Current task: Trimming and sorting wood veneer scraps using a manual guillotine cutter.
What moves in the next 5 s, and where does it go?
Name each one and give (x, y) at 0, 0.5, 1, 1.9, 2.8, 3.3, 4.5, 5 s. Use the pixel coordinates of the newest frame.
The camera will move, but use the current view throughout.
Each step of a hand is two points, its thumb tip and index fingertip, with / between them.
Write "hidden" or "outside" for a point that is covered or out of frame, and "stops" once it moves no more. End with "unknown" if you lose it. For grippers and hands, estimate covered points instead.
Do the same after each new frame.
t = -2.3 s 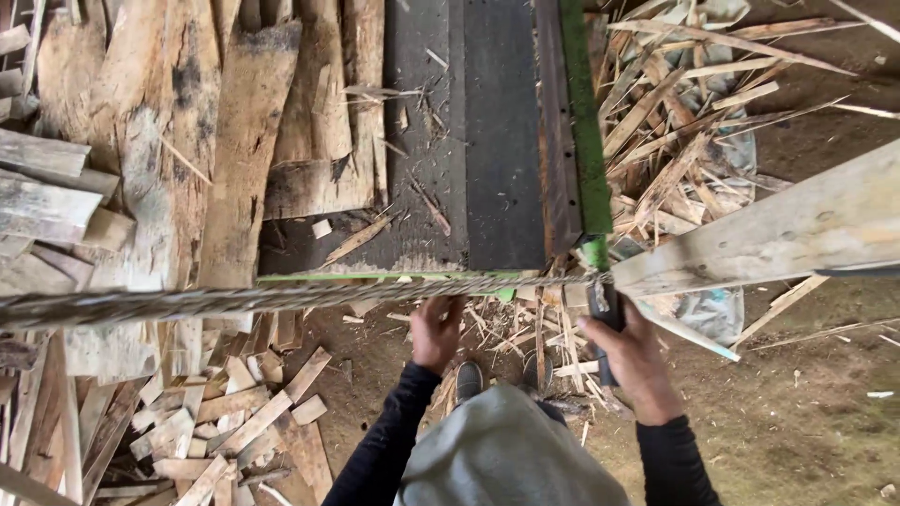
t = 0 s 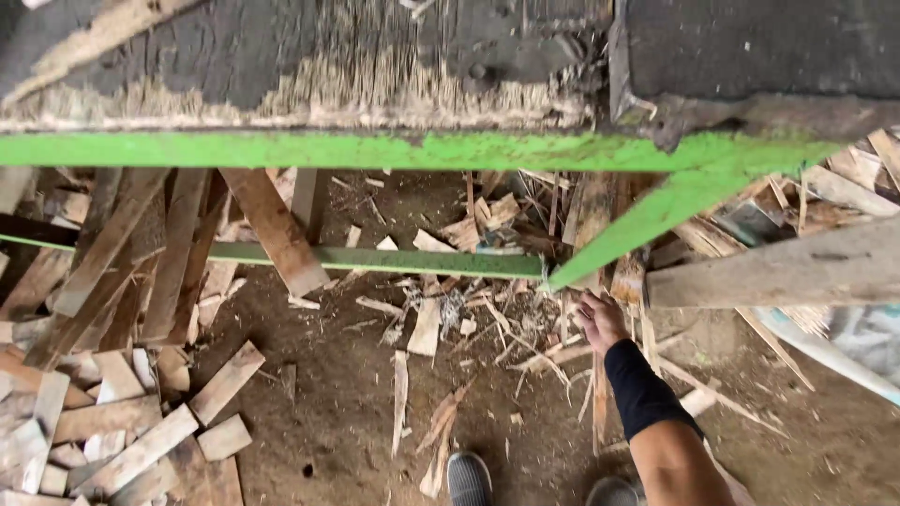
long golden veneer strip with dark knot: (596, 232) (598, 269) (818, 299) outside hidden hidden outside hidden
right hand: (589, 294)/(594, 286) (615, 295)/(618, 297) (783, 467)/(773, 459) unknown

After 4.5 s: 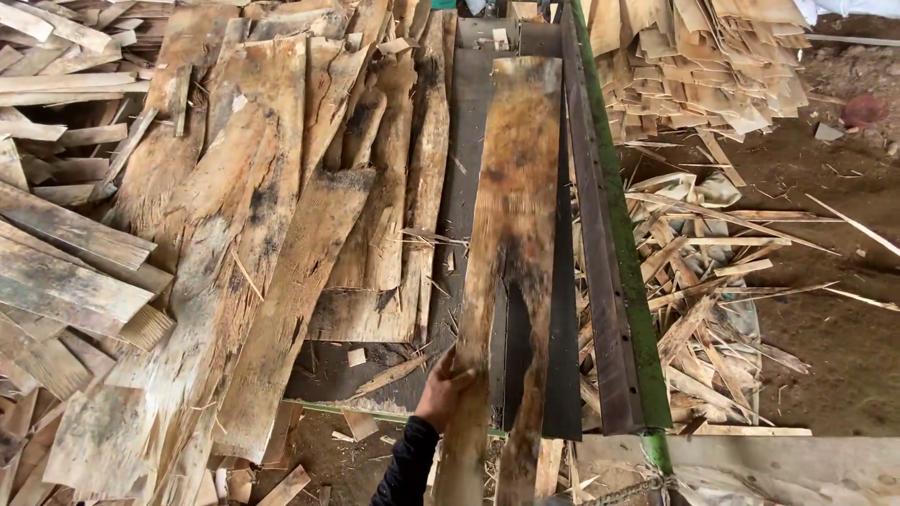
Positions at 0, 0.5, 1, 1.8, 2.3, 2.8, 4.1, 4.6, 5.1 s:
green guillotine blade arm with handle: (610, 246) (610, 246) (607, 241) (657, 253) (697, 261) (722, 266) (556, 233) (559, 222) (570, 222)
left hand: (470, 367)/(454, 341) (478, 380)/(463, 355) (497, 406)/(488, 381) (493, 406)/(483, 382) (495, 396)/(483, 373) (505, 397)/(497, 376) (521, 375)/(504, 348) (517, 390)/(504, 360) (508, 413)/(495, 380)

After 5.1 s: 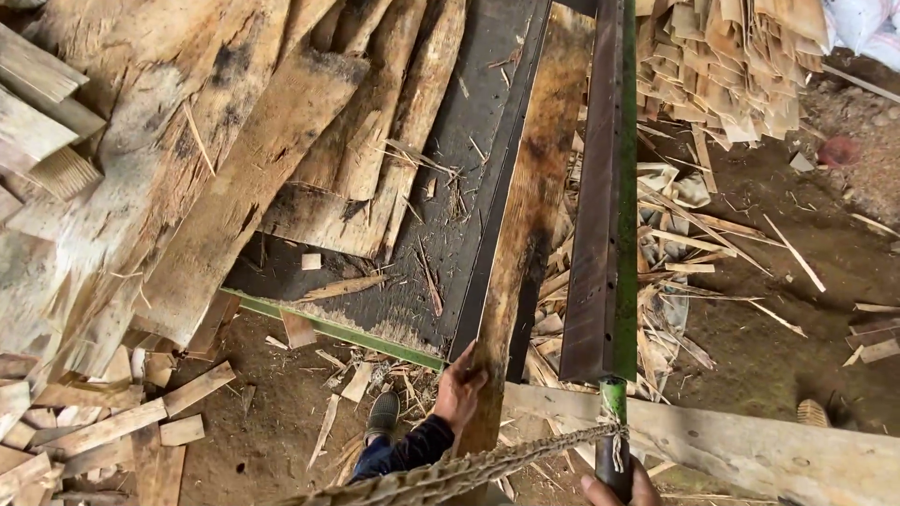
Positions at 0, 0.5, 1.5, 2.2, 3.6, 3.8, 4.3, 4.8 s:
green guillotine blade arm with handle: (606, 197) (604, 194) (638, 224) (638, 224) hidden (639, 195) (622, 196) (626, 195)
long golden veneer strip with dark knot: (529, 211) (497, 209) (397, 235) (132, 196) (569, 191) (578, 174) (568, 157) (565, 155)
left hand: (483, 371)/(476, 337) (434, 341)/(431, 309) (200, 424)/(225, 358) (91, 229)/(125, 220) (510, 344)/(511, 345) (523, 328)/(526, 329) (525, 288)/(527, 289) (521, 285)/(521, 290)
right hand: (588, 478)/(607, 451) (589, 473)/(603, 449) (464, 275)/(508, 232) (299, 225)/(310, 145) unknown

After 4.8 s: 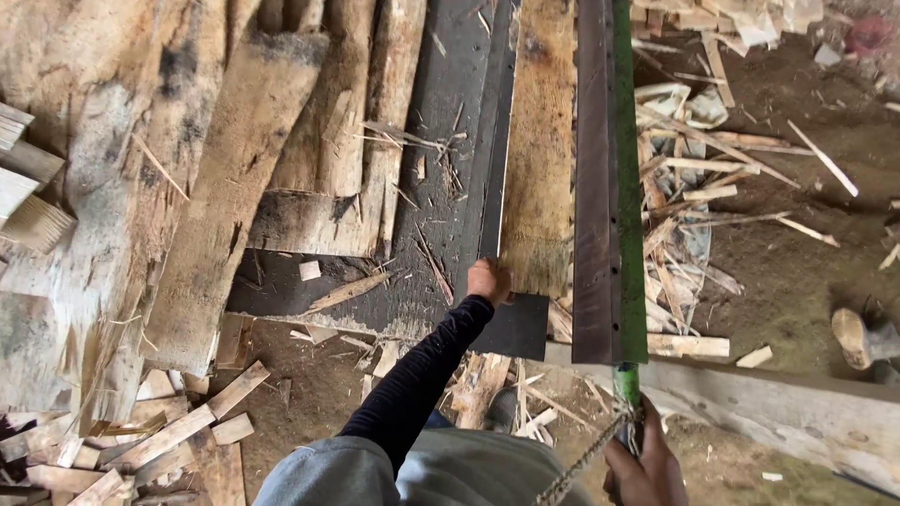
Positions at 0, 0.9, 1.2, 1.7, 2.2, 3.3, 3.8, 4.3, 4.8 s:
green guillotine blade arm with handle: (607, 169) (580, 176) (602, 175) (608, 173) (601, 173) (610, 181) (595, 183) (579, 178) (572, 173)
long golden veneer strip with dark knot: (540, 119) (533, 121) (539, 121) (536, 162) (543, 143) (556, 137) (554, 134) (542, 129) (533, 135)
left hand: (506, 270)/(507, 274) (500, 272)/(499, 271) (505, 268)/(506, 267) (504, 336)/(503, 335) (518, 300)/(518, 300) (537, 288)/(535, 288) (530, 310)/(521, 290) (521, 297)/(512, 286) (512, 285)/(505, 241)
right hand: (603, 435)/(634, 397) (559, 423)/(582, 401) (590, 434)/(615, 406) (606, 458)/(633, 403) (594, 448)/(623, 395) (596, 436)/(624, 396) (569, 434)/(602, 399) (562, 424)/(592, 386) (567, 430)/(605, 390)

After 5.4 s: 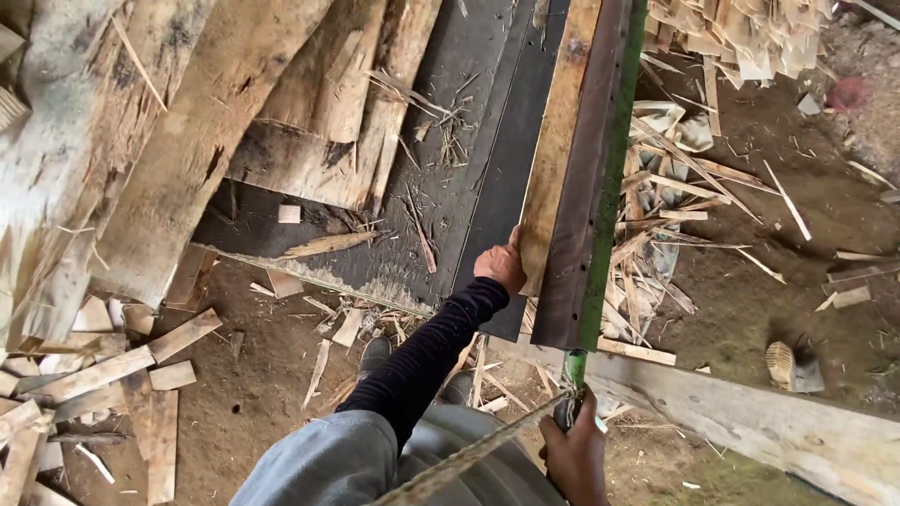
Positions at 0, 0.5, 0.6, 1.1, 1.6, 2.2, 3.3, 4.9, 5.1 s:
green guillotine blade arm with handle: (593, 169) (615, 172) (631, 178) (842, 239) (760, 262) (667, 228) (718, 217) (655, 190) (655, 190)
long golden veneer strip with dark knot: (558, 119) (563, 121) (561, 125) (569, 135) (560, 132) (554, 139) (530, 128) (523, 111) (527, 97)
left hand: (515, 269)/(513, 222) (517, 271)/(516, 223) (518, 270)/(516, 222) (519, 273)/(517, 217) (517, 268)/(513, 215) (517, 267)/(512, 218) (467, 310)/(470, 288) (426, 322)/(431, 289) (374, 328)/(379, 296)
right hand: (545, 415)/(582, 385) (548, 411)/(587, 383) (548, 411)/(584, 383) (549, 415)/(587, 381) (555, 420)/(594, 384) (542, 412)/(572, 383) (551, 420)/(578, 390) (562, 411)/(591, 376) (598, 414)/(610, 349)

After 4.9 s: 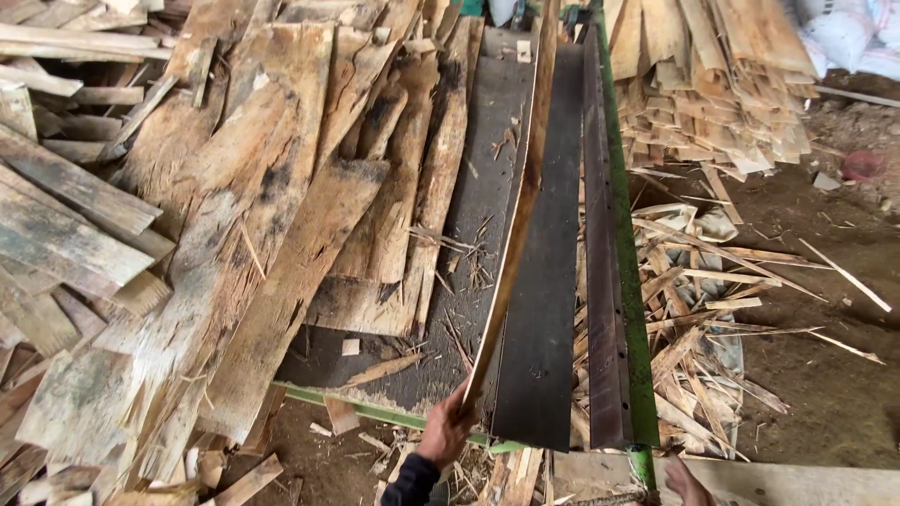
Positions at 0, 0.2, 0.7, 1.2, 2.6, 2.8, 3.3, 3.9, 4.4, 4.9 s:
green guillotine blade arm with handle: (613, 260) (613, 260) (613, 260) (613, 260) (613, 260) (613, 260) (613, 260) (613, 260) (670, 249) (714, 255)
long golden veneer strip with dark knot: (523, 211) (525, 201) (620, 234) (631, 202) (80, 178) (43, 165) stops
short wide veneer piece with blackened end: (291, 288) (291, 288) (291, 288) (291, 288) (291, 288) (291, 288) (315, 250) (484, 293) (527, 291) (541, 284)
left hand: (474, 402)/(474, 370) (428, 415)/(429, 384) unknown
right hand: (637, 494)/(658, 450) (655, 467)/(651, 401) (646, 230)/(656, 226) (609, 262)/(611, 257) (647, 310)/(642, 285) (665, 311)/(662, 295) (704, 382)/(699, 368) (704, 420)/(711, 401) (643, 489)/(667, 446) (658, 487)/(683, 452)

